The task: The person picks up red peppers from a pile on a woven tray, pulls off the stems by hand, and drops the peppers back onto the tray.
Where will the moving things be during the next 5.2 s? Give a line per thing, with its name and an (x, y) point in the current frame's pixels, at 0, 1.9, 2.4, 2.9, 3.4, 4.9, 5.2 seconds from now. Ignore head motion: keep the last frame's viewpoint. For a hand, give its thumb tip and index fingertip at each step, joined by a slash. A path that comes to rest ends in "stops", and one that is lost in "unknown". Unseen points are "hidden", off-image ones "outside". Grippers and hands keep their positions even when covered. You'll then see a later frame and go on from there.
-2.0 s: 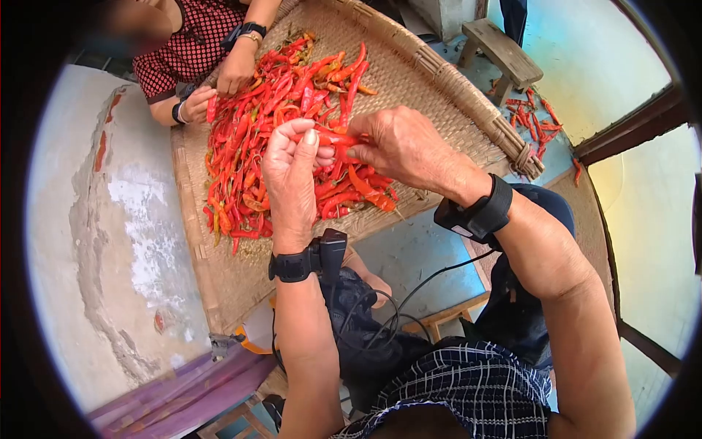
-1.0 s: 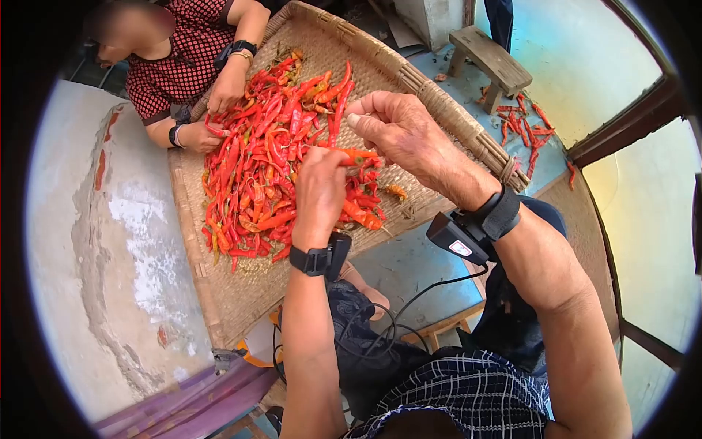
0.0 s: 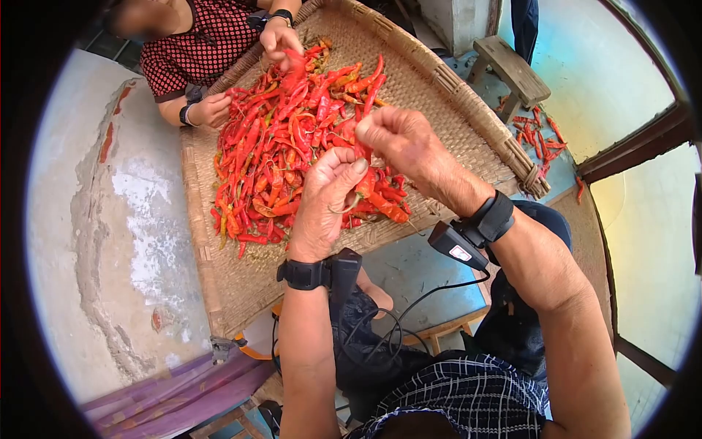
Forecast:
slender red pepper: hidden hidden (331, 131) (331, 159) (256, 129) hidden hidden
long orange-red pepper: (387, 206) (387, 206) (387, 206) (387, 206) (387, 206) (338, 170) (319, 153)
left hand: (358, 157)/(361, 158) (347, 159)/(346, 140) (346, 130)/(348, 125) (306, 142)/(319, 139) (271, 132)/(280, 128) (321, 181)/(322, 158) (299, 168)/(292, 150)
right hand: (359, 129)/(364, 141) (396, 114)/(400, 120) (393, 142)/(398, 129) (365, 180)/(377, 172) (345, 180)/(349, 163) (341, 189)/(352, 179) (329, 191)/(344, 187)

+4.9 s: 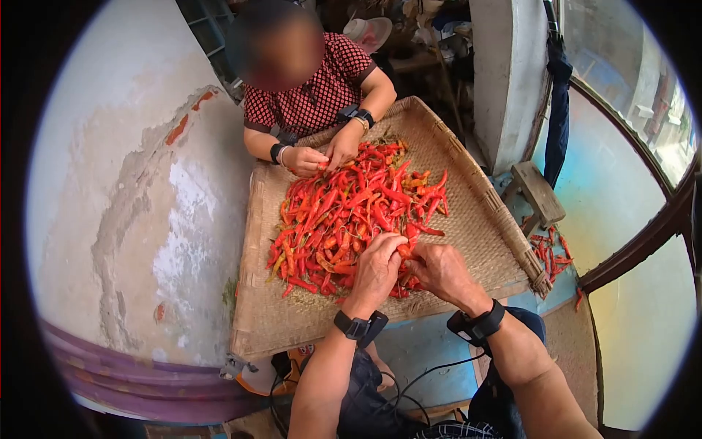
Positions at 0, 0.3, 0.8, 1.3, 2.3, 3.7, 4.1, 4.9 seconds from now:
long orange-red pepper: (404, 251) (392, 235) (407, 214) (406, 220) (398, 198) stops
left hand: (396, 254)/(404, 238) (379, 240)/(377, 225) (393, 229)/(399, 223) (400, 239)/(401, 236) (398, 241)/(398, 240) (407, 242)/(408, 241) (376, 237)/(374, 225) (398, 250)/(397, 246)
right hand: (412, 264)/(420, 259) (405, 263)/(415, 263) (403, 243)/(406, 241) (408, 257)/(412, 251) (407, 231)/(409, 238) (421, 235)/(425, 241) (427, 226)/(425, 227) (417, 243)/(420, 237)

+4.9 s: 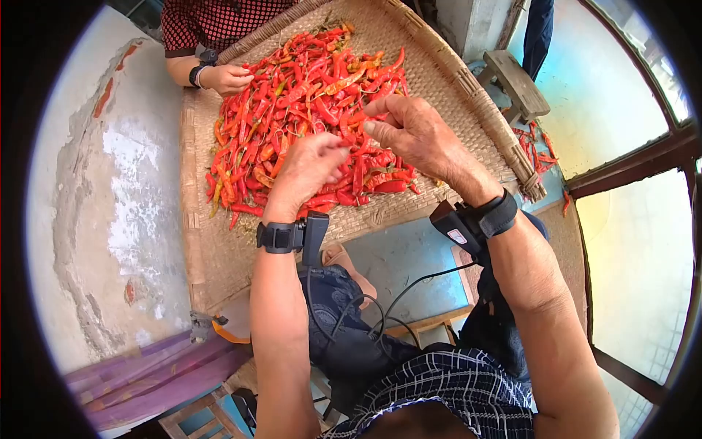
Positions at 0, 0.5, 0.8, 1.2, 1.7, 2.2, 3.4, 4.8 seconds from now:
tapered red pepper: hidden (389, 109) (402, 122) (355, 122) (359, 100) hidden hidden hidden
slender red pepper: hidden (396, 120) (404, 135) (339, 137) (327, 139) (271, 85) hidden hidden
left hand: (345, 143)/(345, 140) (381, 116)/(375, 97) (379, 128)/(388, 118) (340, 141)/(347, 118) (330, 140)/(309, 109) (287, 87)/(277, 76) (314, 113)/(313, 113) (335, 143)/(326, 140)
right hand: (367, 130)/(372, 122) (410, 65)/(408, 63) (421, 66)/(415, 69) (376, 115)/(380, 99) (391, 91)/(395, 95) (395, 93)/(398, 81) (372, 104)/(376, 110) (381, 95)/(378, 95)

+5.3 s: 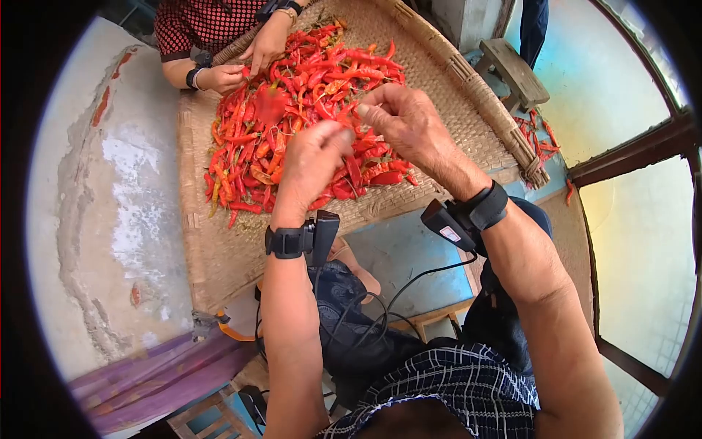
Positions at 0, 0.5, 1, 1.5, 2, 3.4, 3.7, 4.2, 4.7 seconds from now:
red pepper: hidden (351, 121) (351, 105) hidden hidden hidden hidden hidden hidden
left hand: (339, 127)/(343, 130) (349, 128)/(335, 123) (347, 136)/(355, 135) (331, 126)/(325, 122) (330, 120)/(332, 119) (367, 95)/(367, 98) (362, 105)/(370, 117) (336, 106)/(330, 104) (376, 114)/(373, 113)
right hand: (361, 109)/(368, 115) (379, 83)/(380, 92) (355, 121)/(364, 121) (372, 87)/(375, 95) (358, 124)/(367, 124) (373, 98)/(383, 101) (384, 67)/(393, 77) (411, 64)/(415, 56) (389, 107)/(400, 105)

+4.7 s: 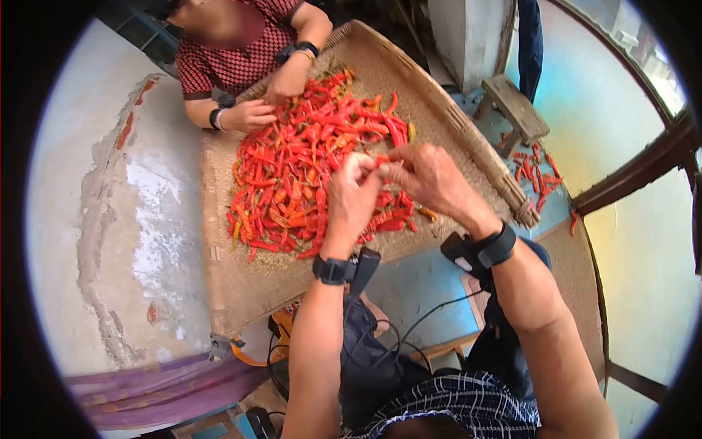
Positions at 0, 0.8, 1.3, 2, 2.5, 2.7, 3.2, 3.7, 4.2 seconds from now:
left hand: (379, 169)/(376, 169) (346, 149)/(338, 143) (384, 166)/(376, 148) (320, 133)/(318, 126) (414, 132)/(397, 104) (397, 140)/(391, 122) (343, 184)/(341, 175) (329, 173)/(324, 162) (327, 174)/(329, 167)
right hand: (388, 166)/(399, 162) (397, 132)/(403, 116) (410, 123)/(414, 110) (409, 120)/(412, 127) (431, 106)/(427, 113) (429, 104)/(427, 112) (404, 126)/(407, 132) (343, 177)/(354, 162) (368, 155)/(368, 154)

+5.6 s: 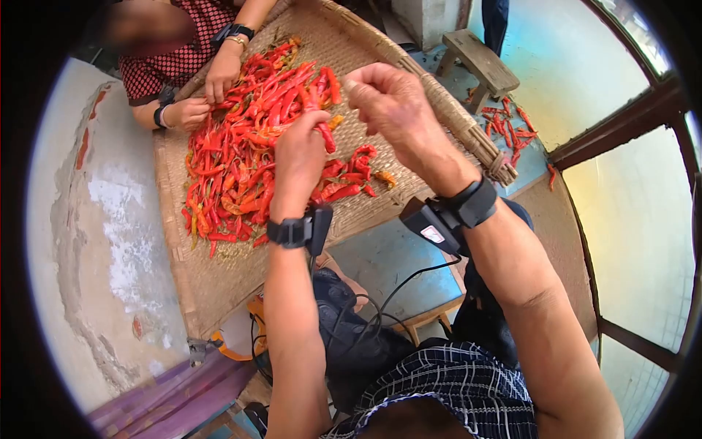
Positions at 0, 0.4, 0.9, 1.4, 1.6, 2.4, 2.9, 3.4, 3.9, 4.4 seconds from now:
red pepper: (326, 136) (302, 136) hidden hidden hidden hidden hidden hidden hidden hidden
long thin red pepper: hidden hidden (281, 154) (283, 132) (310, 125) hidden hidden hidden hidden hidden
plump red pepper: hidden hidden hidden hidden hidden hidden (342, 148) (299, 139) (327, 99) hidden
left hand: (318, 127)/(326, 121) (312, 140)/(306, 130) (254, 134)/(242, 119) (268, 143)/(264, 134) (293, 147)/(286, 137) (344, 96)/(330, 76) (328, 156)/(329, 140) (303, 150)/(295, 133) (323, 145)/(317, 143) (303, 155)/(296, 150)
right hand: (346, 86)/(346, 92) (311, 130)/(327, 137) (323, 99)/(322, 110) (304, 137)/(323, 154) (303, 137)/(315, 155) (375, 51)/(370, 61) (338, 91)/(340, 95) (319, 137)/(317, 123) (324, 117)/(328, 123) (338, 91)/(341, 104)

